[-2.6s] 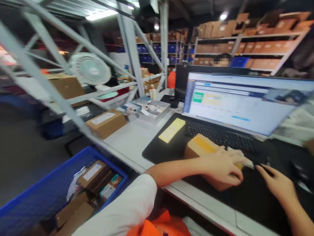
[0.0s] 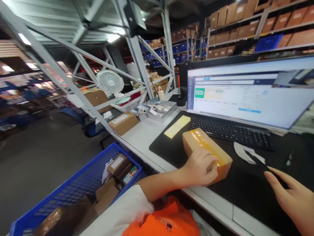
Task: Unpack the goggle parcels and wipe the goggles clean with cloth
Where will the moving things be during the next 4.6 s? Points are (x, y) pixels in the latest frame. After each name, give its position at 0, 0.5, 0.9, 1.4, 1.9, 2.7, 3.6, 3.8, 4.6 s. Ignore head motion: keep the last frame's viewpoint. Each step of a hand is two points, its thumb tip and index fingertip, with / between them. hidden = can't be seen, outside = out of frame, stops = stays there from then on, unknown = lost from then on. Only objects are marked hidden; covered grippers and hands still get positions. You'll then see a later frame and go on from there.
cardboard box with yellow tape: (206, 152) (207, 148) (207, 149) (206, 150) (206, 151) (178, 149) (206, 150) (205, 148) (205, 148)
black utility knife: (276, 176) (254, 191) (255, 195) (254, 193) (267, 187) (207, 137) (242, 195) (233, 191) (291, 198)
left hand: (213, 166)/(216, 161) (218, 169)/(220, 171) (218, 169)/(220, 171) (219, 169)/(219, 173) (221, 169)/(221, 172) (156, 150)/(157, 143) (202, 166)/(201, 143) (211, 173)/(210, 150) (210, 169)/(211, 153)
right hand: (264, 174)/(261, 168) (261, 195)/(259, 188) (255, 199)/(256, 193) (257, 200)/(262, 192) (275, 187)/(281, 184) (207, 135)/(203, 141) (247, 202)/(245, 199) (239, 198)/(239, 195) (282, 192)/(285, 192)

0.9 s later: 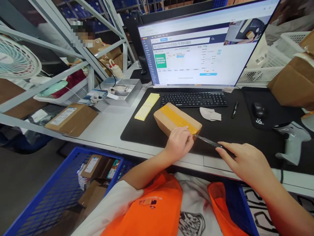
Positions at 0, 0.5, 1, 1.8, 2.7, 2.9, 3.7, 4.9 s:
cardboard box with yellow tape: (177, 122) (177, 123) (177, 124) (151, 131) (177, 123) (176, 122) stops
black utility knife: (217, 146) (217, 145) (224, 136) (177, 111) (209, 149) (202, 149) (238, 138) (206, 146)
left hand: (189, 136)/(191, 138) (190, 137)/(191, 140) (192, 135)/(191, 138) (126, 139)/(126, 132) (176, 139)/(172, 118) (184, 141)/(180, 122) (183, 139)/(182, 124) (184, 139)/(184, 124)
right hand: (218, 149)/(218, 144) (218, 149)/(222, 141) (229, 135)/(232, 131) (176, 108)/(174, 115) (213, 153)/(211, 151) (207, 152)/(207, 150) (233, 136)/(234, 135) (209, 147)/(207, 145)

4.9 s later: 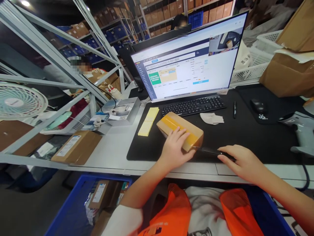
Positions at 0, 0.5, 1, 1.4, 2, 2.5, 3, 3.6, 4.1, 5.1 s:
cardboard box with yellow tape: (180, 131) (180, 130) (179, 129) (179, 129) (180, 131) (185, 134) (186, 132) (182, 131) (184, 131) (194, 132)
black utility knife: (216, 153) (219, 146) (219, 146) (218, 148) (241, 122) (211, 135) (196, 127) (185, 131) (195, 130) (221, 124)
left hand: (191, 149)/(188, 133) (191, 145)/(190, 133) (191, 146)/(191, 135) (191, 145)/(191, 135) (192, 147)/(191, 136) (172, 136)/(164, 123) (178, 146)/(182, 142) (175, 143)/(180, 140) (176, 145)/(182, 141) (190, 123)/(193, 116)
right hand: (219, 154)/(216, 151) (223, 149)/(221, 147) (223, 149)/(221, 146) (221, 150)/(219, 148) (240, 125)/(241, 125) (213, 136)/(205, 136) (200, 132)/(198, 127) (189, 132)/(189, 130) (200, 132)/(201, 130) (214, 117)/(210, 115)

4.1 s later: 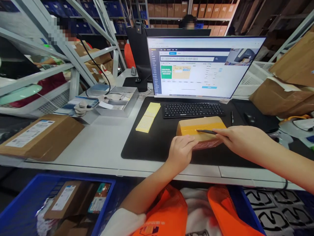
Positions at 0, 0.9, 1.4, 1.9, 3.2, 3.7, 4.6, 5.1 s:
cardboard box with yellow tape: (201, 132) (203, 135) (207, 139) (203, 137) (207, 134) (206, 132) (205, 130) (212, 132)
black utility knife: (212, 132) (230, 130) (238, 129) (238, 129) (238, 129) (238, 129) (238, 129) hidden
left hand: (191, 145)/(198, 142) (204, 126)/(205, 119) (217, 126)/(216, 125) unknown
right hand: (218, 135)/(216, 133) (225, 123)/(217, 121) (220, 130)/(216, 120) (219, 129)/(216, 122) (219, 135)/(217, 127) (221, 138)/(222, 127) (224, 125)/(224, 129) (238, 122)/(240, 126)

